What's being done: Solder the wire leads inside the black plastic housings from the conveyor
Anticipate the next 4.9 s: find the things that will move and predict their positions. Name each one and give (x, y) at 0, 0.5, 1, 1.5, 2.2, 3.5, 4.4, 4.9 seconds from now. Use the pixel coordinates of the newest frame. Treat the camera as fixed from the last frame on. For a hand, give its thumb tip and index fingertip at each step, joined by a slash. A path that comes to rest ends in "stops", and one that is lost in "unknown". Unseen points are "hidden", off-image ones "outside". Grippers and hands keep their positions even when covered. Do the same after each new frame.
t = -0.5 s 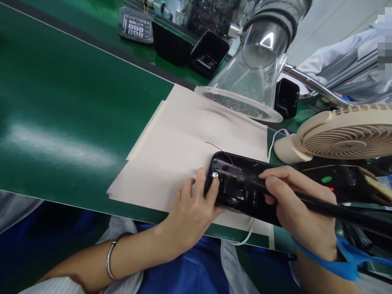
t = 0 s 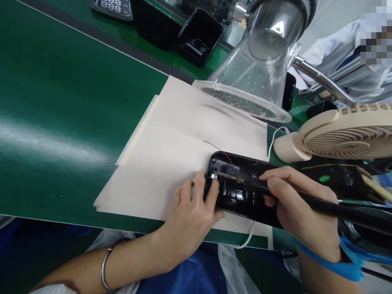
soldering iron: (273, 189) (268, 185) (269, 183) (292, 183) (276, 184) (261, 186) (311, 168) (295, 166)
black plastic housing: (246, 187) (246, 187) (247, 186) (250, 186) (238, 210) (238, 211) (181, 196) (150, 134)
left hand: (215, 206)/(214, 180) (213, 204)/(213, 180) (212, 203)/(213, 179) (213, 205)/(210, 179) (199, 164)/(206, 165) (195, 167)/(213, 170) (179, 131)/(195, 121) unknown
right hand: (267, 180)/(260, 185) (267, 176)/(261, 186) (268, 175)/(262, 185) (293, 175)/(286, 178) (277, 176)/(271, 187) (258, 177)/(257, 192) (324, 167)/(323, 162) (304, 165)/(306, 162)

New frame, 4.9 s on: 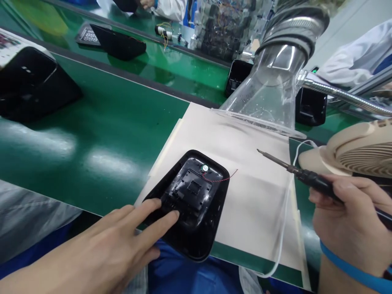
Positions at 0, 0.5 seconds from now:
black plastic housing: (177, 151) (149, 86)

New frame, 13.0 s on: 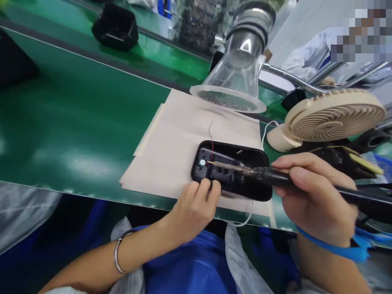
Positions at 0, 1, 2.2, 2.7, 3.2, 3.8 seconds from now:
soldering iron: (279, 178) (254, 167) (256, 166) (280, 153) (253, 154) (248, 153)
black plastic housing: (232, 170) (238, 174) (238, 174) (242, 176) (237, 178) (236, 183)
left hand: (214, 193)/(214, 182) (222, 192)/(209, 165) (221, 191)/(210, 165) (206, 164)/(200, 164) (202, 152)/(198, 160) (200, 151)/(198, 160)
right hand: (291, 169)/(279, 167) (253, 157)/(245, 165) (255, 159)/(249, 167) (289, 148)/(284, 151) (254, 148)/(252, 157) (249, 146)/(246, 155)

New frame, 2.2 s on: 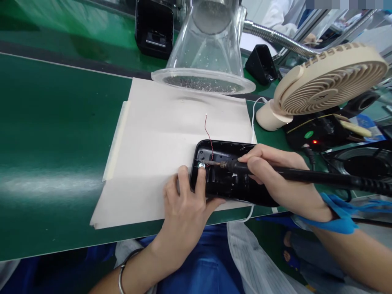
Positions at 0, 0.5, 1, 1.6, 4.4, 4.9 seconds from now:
soldering iron: (254, 168) (282, 150) (248, 155) (242, 153) (249, 135) (249, 136)
black plastic housing: (233, 171) (238, 175) (233, 179) (232, 185) (91, 5) (109, 19)
left hand: (217, 195)/(201, 169) (195, 173)/(188, 171) (188, 157)/(185, 167) (185, 156)/(185, 166) outside/(71, 9) (41, 55)/(48, 59)
right hand: (251, 159)/(245, 171) (291, 141)/(288, 150) (247, 146)/(248, 159) (242, 144)/(240, 156) (258, 124)/(248, 131) (263, 121)/(249, 133)

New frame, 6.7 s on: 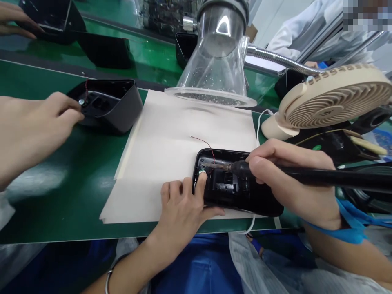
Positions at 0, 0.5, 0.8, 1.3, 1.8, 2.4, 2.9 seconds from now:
soldering iron: (257, 170) (250, 169) (245, 171) (243, 170) (244, 170) (272, 162) (258, 168)
black plastic housing: (236, 181) (235, 179) (236, 179) (236, 179) (237, 179) (237, 182) (230, 187)
left hand: (221, 211)/(200, 175) (214, 203)/(201, 174) (215, 203)/(201, 174) (215, 201)/(201, 174) (216, 202)/(201, 174) (206, 202)/(198, 175) (184, 176)/(195, 161)
right hand: (255, 159)/(255, 176) (245, 160)/(248, 175) (239, 161)/(241, 176) (238, 162)/(241, 176) (239, 164)/(242, 178) (271, 154)/(275, 171) (260, 156)/(264, 173)

